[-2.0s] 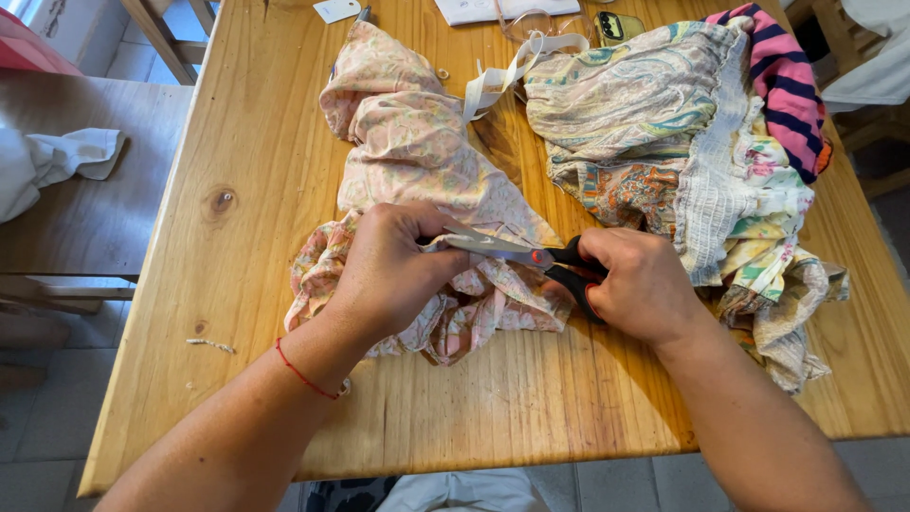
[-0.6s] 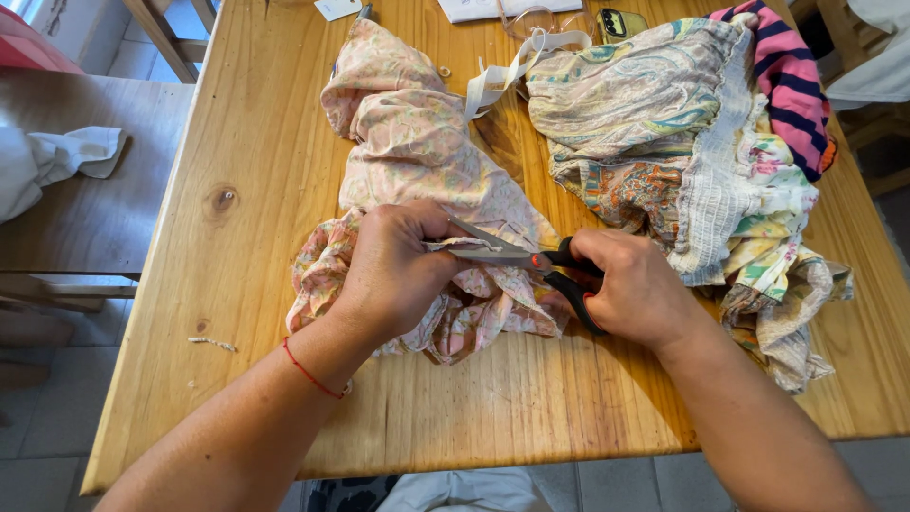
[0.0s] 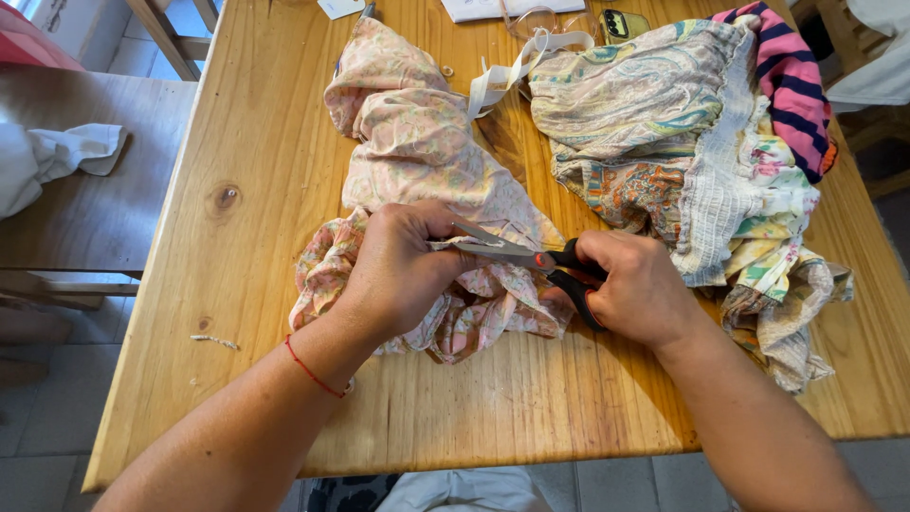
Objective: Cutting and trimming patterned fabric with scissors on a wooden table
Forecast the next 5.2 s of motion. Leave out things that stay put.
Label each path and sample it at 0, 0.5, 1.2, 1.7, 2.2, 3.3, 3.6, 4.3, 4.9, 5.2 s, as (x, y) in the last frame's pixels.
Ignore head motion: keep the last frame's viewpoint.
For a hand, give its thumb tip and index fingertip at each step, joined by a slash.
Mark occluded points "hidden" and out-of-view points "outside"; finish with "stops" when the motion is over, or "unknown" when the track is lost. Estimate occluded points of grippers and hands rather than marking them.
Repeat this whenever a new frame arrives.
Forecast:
black and red handled scissors: (539, 259) (540, 259) (539, 262) (541, 258) (547, 252) (546, 252) (540, 260) (563, 240) (573, 230) (572, 230)
left hand: (498, 258)/(498, 244) (487, 265)/(484, 249) (494, 266)/(494, 255) (488, 265)/(490, 251) (467, 243)/(476, 235) (461, 248)/(468, 238) (473, 261)/(478, 252) (425, 230)/(420, 221) (393, 214)/(391, 204) (383, 226)/(398, 223)
right hand: (541, 295)/(583, 277) (541, 296)/(582, 271) (538, 294)/(584, 269) (547, 286)/(591, 269) (551, 280)/(592, 265) (554, 280)/(596, 267) (541, 295)/(581, 272) (570, 273)/(618, 265) (575, 271)/(620, 255) (576, 267)/(619, 255)

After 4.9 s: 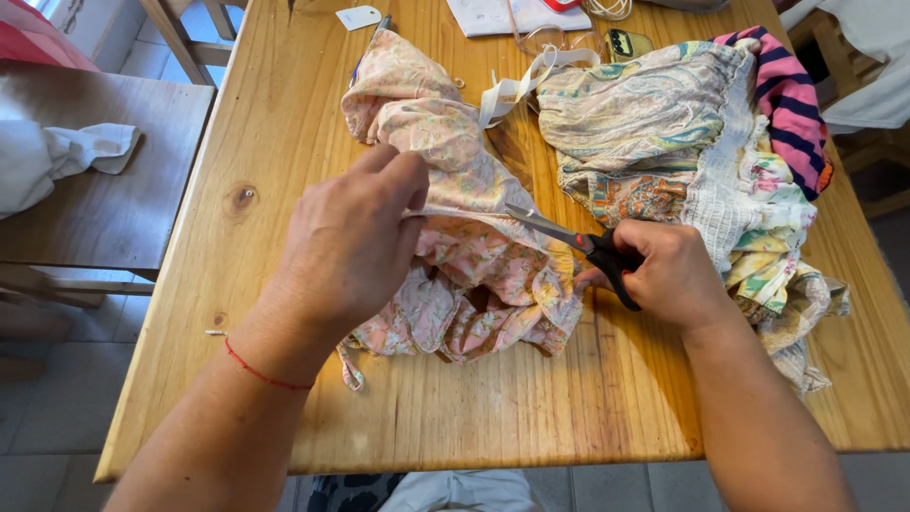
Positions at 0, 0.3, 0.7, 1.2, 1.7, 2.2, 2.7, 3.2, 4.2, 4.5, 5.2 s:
black and red handled scissors: (579, 240) (578, 240) (577, 240) (576, 242) (562, 253) (564, 253) (560, 256) (554, 261) (555, 262) (544, 267) (545, 266)
left hand: (408, 219)/(407, 209) (397, 230)/(412, 228) (447, 220)/(410, 233) (424, 210)/(441, 199) (482, 221)/(470, 241) (470, 235)/(476, 219) (489, 243)/(490, 229) (493, 236)/(494, 227) (486, 253)/(490, 244) (496, 262)/(500, 252) (488, 259)/(493, 248)
right hand: (580, 280)/(625, 265) (581, 276)/(623, 265) (585, 273)/(622, 267) (581, 278)/(619, 268) (571, 282)/(610, 272) (568, 280)/(608, 274) (566, 284)/(605, 275) (555, 298)/(591, 275) (558, 292)/(597, 278) (550, 302)/(586, 282) (550, 304)/(586, 278)

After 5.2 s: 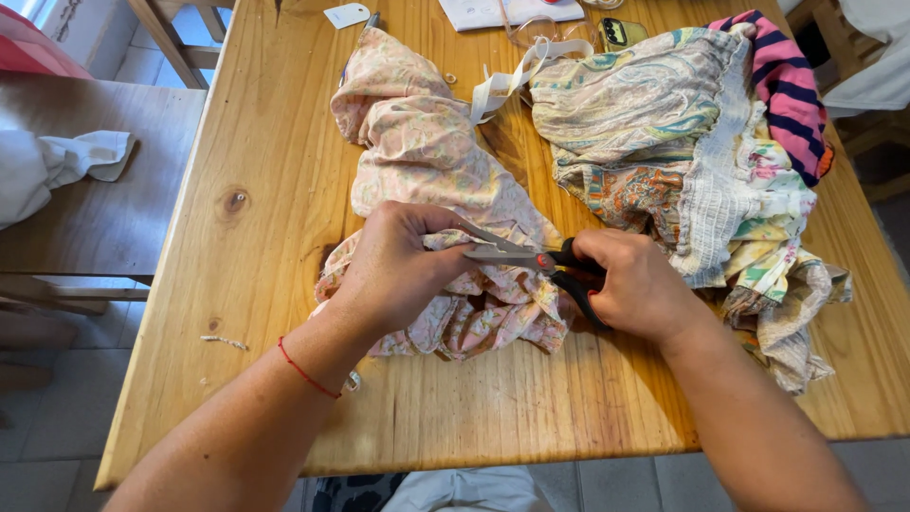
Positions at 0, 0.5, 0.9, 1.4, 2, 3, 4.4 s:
black and red handled scissors: (542, 260) (541, 259) (550, 253) (552, 250) (548, 255) (557, 245) (572, 232)
left hand: (482, 255)/(487, 244) (478, 259)/(489, 248) (452, 244)/(472, 237) (464, 245)/(471, 228) (473, 246)/(483, 236) (460, 275)/(463, 213) (438, 242)/(419, 220)
right hand: (548, 298)/(583, 271) (555, 289)/(592, 273) (553, 282)/(594, 270) (556, 280)/(599, 268) (557, 285)/(596, 270) (563, 276)/(609, 268) (572, 273)/(617, 252)

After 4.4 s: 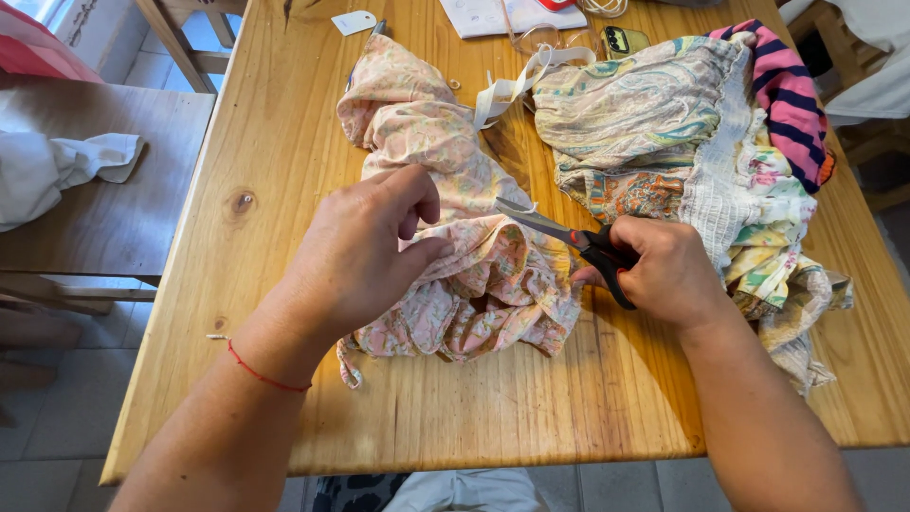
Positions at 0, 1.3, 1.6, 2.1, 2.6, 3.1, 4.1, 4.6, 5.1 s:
black and red handled scissors: (574, 238) (575, 238) (573, 239) (571, 238) (568, 241) (561, 251) (553, 257) stops
left hand: (441, 246)/(423, 224) (383, 195)/(392, 190) (441, 208)/(441, 212) (447, 222)/(462, 200) (431, 237)/(451, 227) (459, 213)/(453, 234) (470, 246)/(473, 238) (475, 251)/(470, 243) (467, 240)/(470, 235)
right hand: (574, 278)/(619, 258) (576, 277)/(620, 261) (573, 277)/(619, 262) (574, 277)/(620, 262) (572, 279)/(616, 264) (564, 282)/(604, 269) (558, 284)/(599, 270) (553, 298)/(590, 277) (565, 291)/(599, 274)

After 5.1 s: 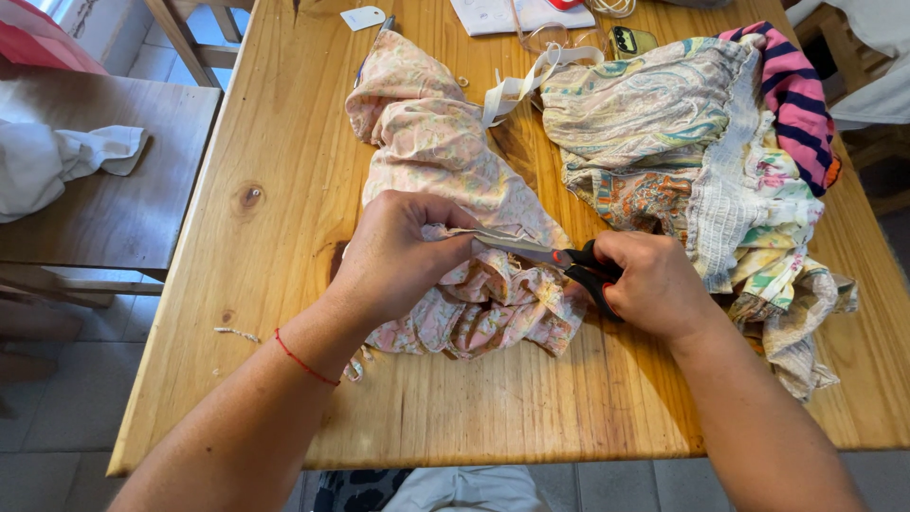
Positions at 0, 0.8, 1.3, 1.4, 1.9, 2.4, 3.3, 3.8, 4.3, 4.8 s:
black and red handled scissors: (556, 256) (546, 265) (552, 261) (548, 263) (554, 260) (578, 234) (587, 225) stops
left hand: (475, 237)/(478, 232) (489, 256)/(489, 250) (476, 242)/(477, 238) (484, 249)/(484, 243) (467, 246)/(476, 238) (381, 233)/(391, 224) (418, 233)/(408, 216) (387, 214)/(415, 225) (423, 179)/(415, 225) (477, 243)/(467, 212)
right hand: (570, 290)/(604, 273) (561, 301)/(597, 279) (563, 293)/(601, 277) (559, 299)/(596, 276) (571, 290)/(608, 273) (584, 271)/(625, 260) (586, 267)/(631, 256) stops

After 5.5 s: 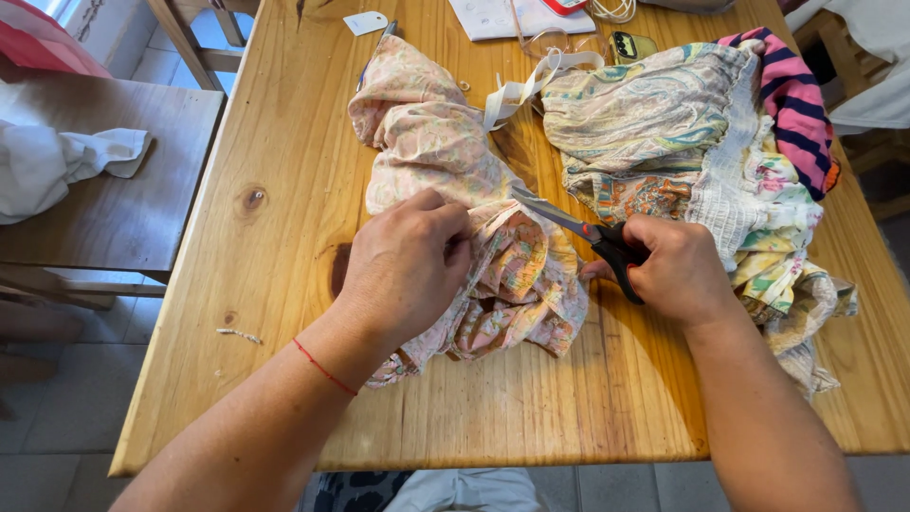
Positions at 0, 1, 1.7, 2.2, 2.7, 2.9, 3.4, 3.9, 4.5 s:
black and red handled scissors: (586, 230) (579, 242) (568, 252) (566, 252) (564, 255) (563, 256) (553, 259) (557, 259) (549, 263)
left hand: (464, 247)/(456, 247) (492, 223)/(478, 222) (459, 214)/(472, 220) (469, 235)/(476, 226) (482, 243)/(483, 235) (480, 245)/(484, 234) (484, 252)/(484, 241) (486, 252)/(490, 237) (488, 262)/(495, 247)
right hand: (587, 269)/(630, 259) (578, 273)/(622, 264) (571, 278)/(615, 267) (570, 282)/(611, 273) (571, 285)/(607, 274) (570, 289)/(605, 275) (558, 295)/(592, 274) (562, 294)/(599, 279) (558, 297)/(590, 280)

